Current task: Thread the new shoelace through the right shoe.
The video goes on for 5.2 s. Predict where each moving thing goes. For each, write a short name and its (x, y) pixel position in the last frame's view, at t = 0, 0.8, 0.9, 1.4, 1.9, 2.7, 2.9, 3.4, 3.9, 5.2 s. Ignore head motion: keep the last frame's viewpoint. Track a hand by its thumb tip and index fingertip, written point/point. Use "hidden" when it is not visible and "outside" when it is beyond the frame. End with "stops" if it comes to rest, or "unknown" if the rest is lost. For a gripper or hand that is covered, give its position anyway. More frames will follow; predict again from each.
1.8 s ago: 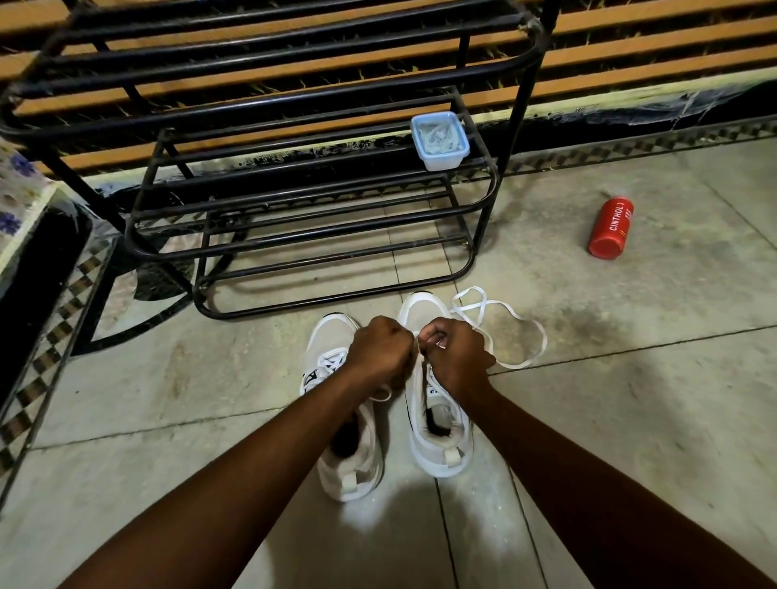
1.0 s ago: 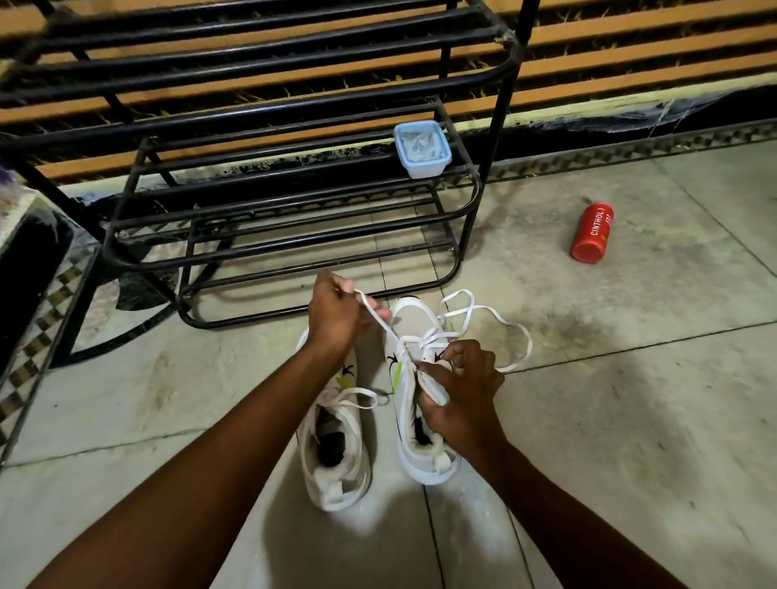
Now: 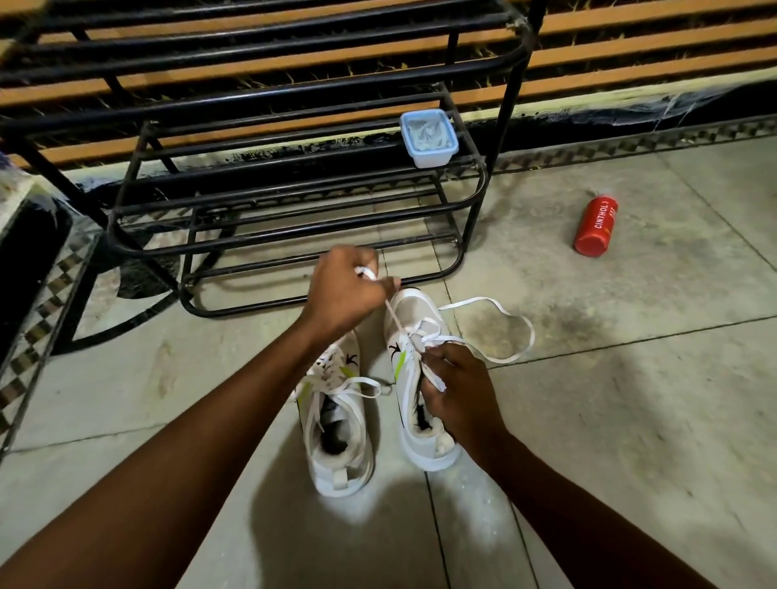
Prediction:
white shoelace: (416, 333) (403, 333) (408, 338) (416, 338) (418, 358) (455, 338) (470, 305) (474, 276) (461, 277) (421, 341)
left hand: (394, 277)/(369, 287) (388, 258)/(348, 256) (396, 271)/(372, 266) (392, 253)/(387, 274) (356, 163)/(357, 175) outside outside unknown
right hand: (427, 378)/(422, 356) (426, 366)/(422, 364) (454, 344)/(441, 338) (471, 335)/(465, 330) (490, 202)/(480, 210) outside/(490, 21) outside outside outside (465, 239)/(463, 238)

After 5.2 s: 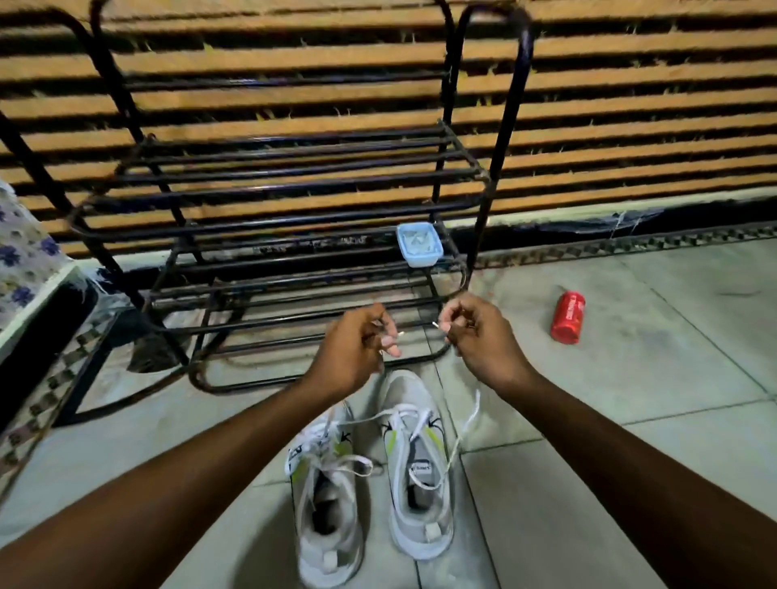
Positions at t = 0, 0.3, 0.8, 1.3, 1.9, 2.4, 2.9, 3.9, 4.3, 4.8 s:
white shoelace: (410, 418) (409, 420) (414, 423) (414, 418) (419, 417) (422, 374) (436, 306) (437, 312) (436, 319) (433, 408)
left hand: (376, 343)/(390, 344) (395, 419)/(399, 404) (393, 431)/(394, 420) (399, 428)/(401, 401) (397, 419)/(402, 400) (374, 211)/(375, 211) (377, 39)/(382, 34) (398, 42)/(407, 46) (390, 50)/(396, 54) (376, 231)/(376, 234)
right hand: (448, 328)/(446, 327) (415, 404)/(428, 406) (440, 405)/(435, 413) (454, 398)/(445, 401) (459, 382)/(445, 380) (446, 207)/(439, 204) (437, 30)/outside (431, 32)/(461, 19) (433, 49)/(462, 31) (465, 202)/(467, 199)

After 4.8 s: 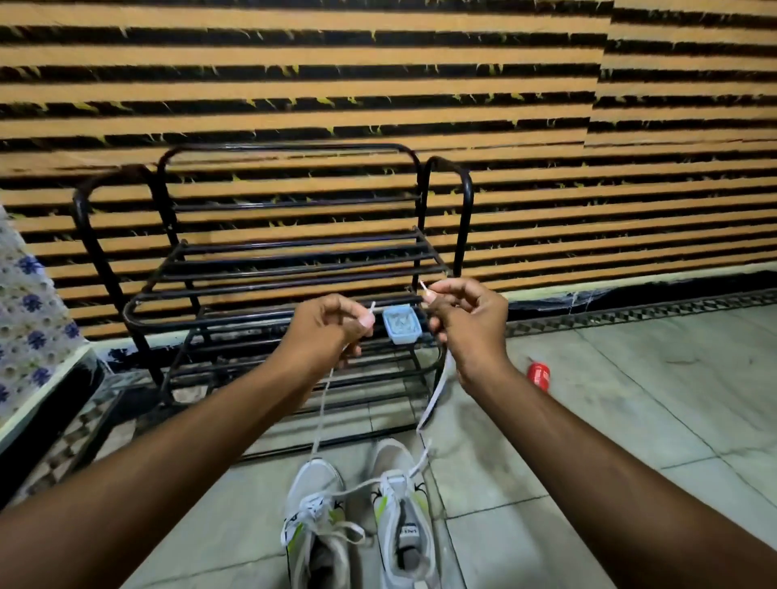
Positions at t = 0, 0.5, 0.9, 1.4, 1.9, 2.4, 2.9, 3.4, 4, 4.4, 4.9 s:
white shoelace: (413, 455) (393, 470) (396, 471) (387, 474) (383, 477) (386, 474) (385, 475) (386, 478) (382, 471) (386, 474) (389, 479)
white sneaker with lime accents: (402, 515) (402, 515) (399, 476) (402, 481) (399, 483) (396, 485) (396, 490) (397, 492) (394, 497) stops
left hand: (367, 318)/(367, 320) (372, 468)/(370, 464) (405, 518)/(396, 484) (381, 500)/(379, 502) (371, 514)/(384, 504) (380, 510)/(387, 492) (371, 489)/(378, 490) (339, 460)/(346, 451) (351, 420)/(356, 439) (376, 449)/(368, 466) (372, 467)/(359, 474)
right hand: (430, 296)/(432, 294) (410, 410)/(410, 407) (406, 467)/(405, 457) (403, 482)/(395, 475) (397, 483)/(390, 477) (392, 484)/(394, 477) (395, 490)/(392, 478) (408, 499)/(422, 485) stops

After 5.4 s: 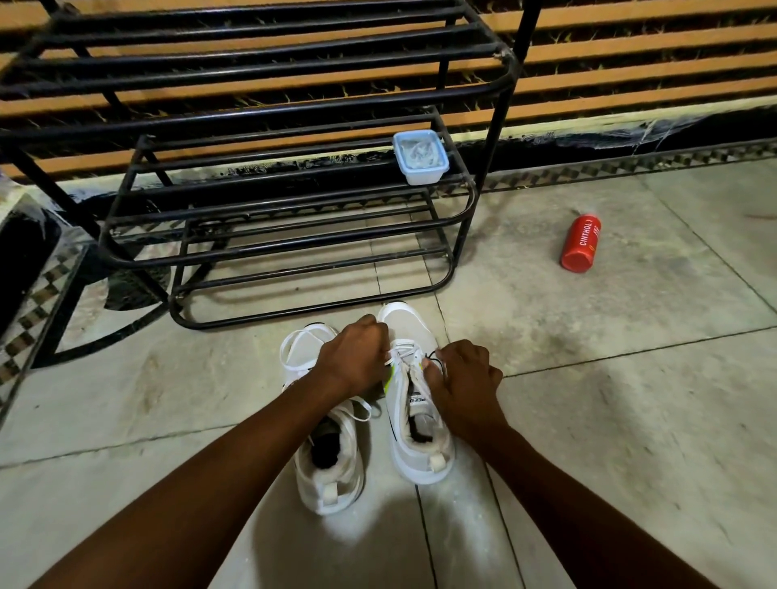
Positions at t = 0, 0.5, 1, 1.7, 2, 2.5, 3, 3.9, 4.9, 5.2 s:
white shoelace: (401, 353) (409, 338) (418, 349) (419, 352) (422, 356) (429, 356) (426, 357) (421, 354) (436, 346) (428, 350)
left hand: (383, 358)/(386, 353) (391, 335)/(407, 326) (409, 338)/(414, 346) (401, 359)/(407, 366) (408, 351)/(416, 356) (420, 359)/(418, 366) (417, 360)/(416, 364) (400, 361)/(422, 352) (408, 365)/(400, 341) (409, 364)/(400, 340)
right hand: (429, 367)/(435, 363) (420, 375)/(421, 368) (436, 363)/(430, 353) (436, 365)/(430, 352) (436, 364)/(430, 353) (432, 366)/(425, 354) (428, 368)/(423, 360) (443, 359)/(438, 368) (486, 313)/(491, 303) (452, 330)/(459, 340)

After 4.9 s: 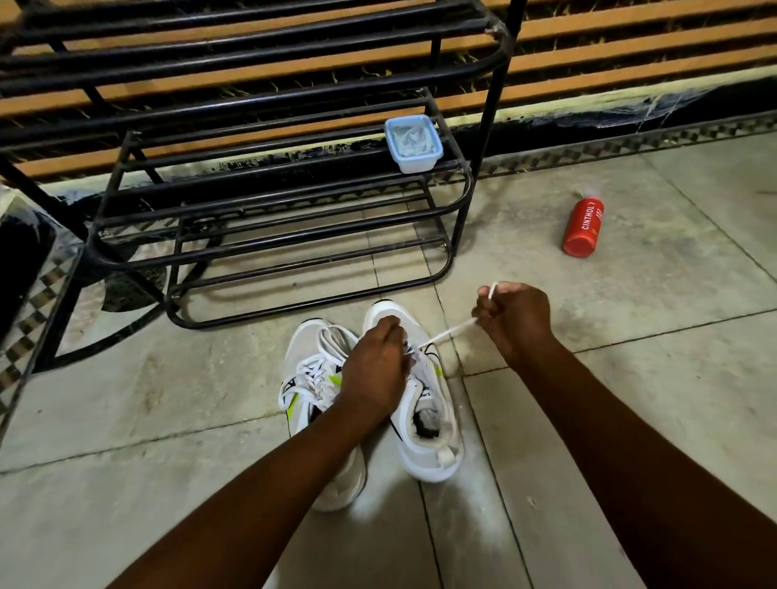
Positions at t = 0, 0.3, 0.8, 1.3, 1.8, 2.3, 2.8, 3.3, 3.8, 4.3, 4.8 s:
white shoelace: (435, 339) (427, 343) (407, 350) (402, 346) (396, 347) (395, 351) (401, 352) (402, 351) (405, 350) (407, 350) (433, 326)
left hand: (407, 358)/(398, 335) (408, 358)/(399, 334) (412, 359)/(399, 328) (384, 361)/(376, 331) (363, 345)/(371, 332) (364, 372)/(377, 354) (367, 368)/(365, 378) (391, 391)/(387, 316) (391, 399)/(390, 331) (393, 399)/(390, 336) (421, 360)/(446, 320)
right hand: (485, 303)/(489, 293) (450, 321)/(458, 332) (432, 335)/(434, 341) (447, 314)/(445, 333) (448, 322)/(442, 339) (446, 324)/(442, 342) (444, 324)/(441, 342) (445, 319)/(440, 336) (447, 298)/(448, 316) (446, 333)/(438, 335) (448, 295)/(452, 300)

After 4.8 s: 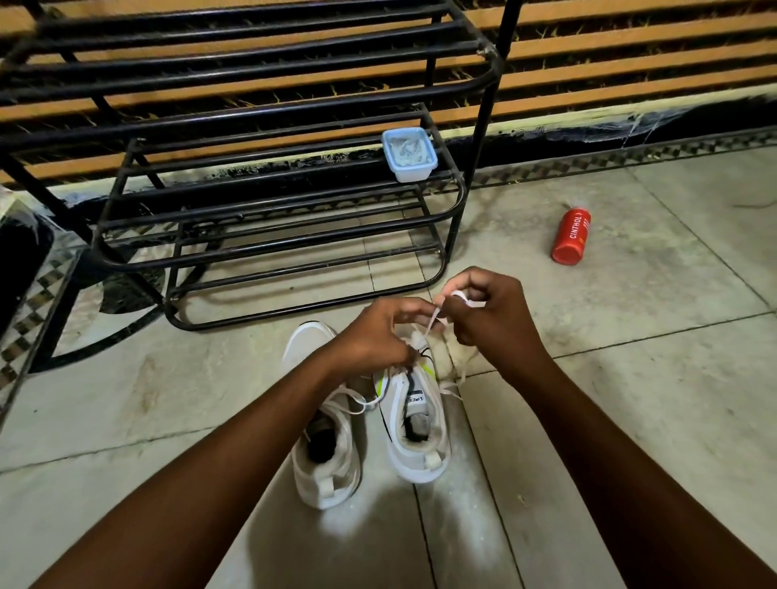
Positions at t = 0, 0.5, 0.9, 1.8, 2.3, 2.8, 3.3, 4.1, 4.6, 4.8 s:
white shoelace: (427, 328) (413, 307) (408, 317) (417, 315) (416, 318) (397, 343) (376, 340) (383, 338) (398, 347) (379, 349)
left hand: (416, 361)/(440, 322) (388, 294)/(389, 289) (372, 299)/(383, 296) (402, 298)/(402, 297) (401, 391)/(398, 372) (411, 381)/(394, 376) (366, 381)/(375, 374) (382, 369)/(383, 368) (358, 363)/(362, 353) (322, 316)/(331, 309)
right hand: (442, 298)/(445, 302) (457, 345)/(453, 356) (457, 364)/(456, 374) (449, 363)/(449, 368) (432, 346)/(435, 346) (413, 361)/(413, 360) (403, 354)/(407, 358) (397, 366)/(410, 372) (398, 395)/(410, 361) (401, 399)/(414, 361)

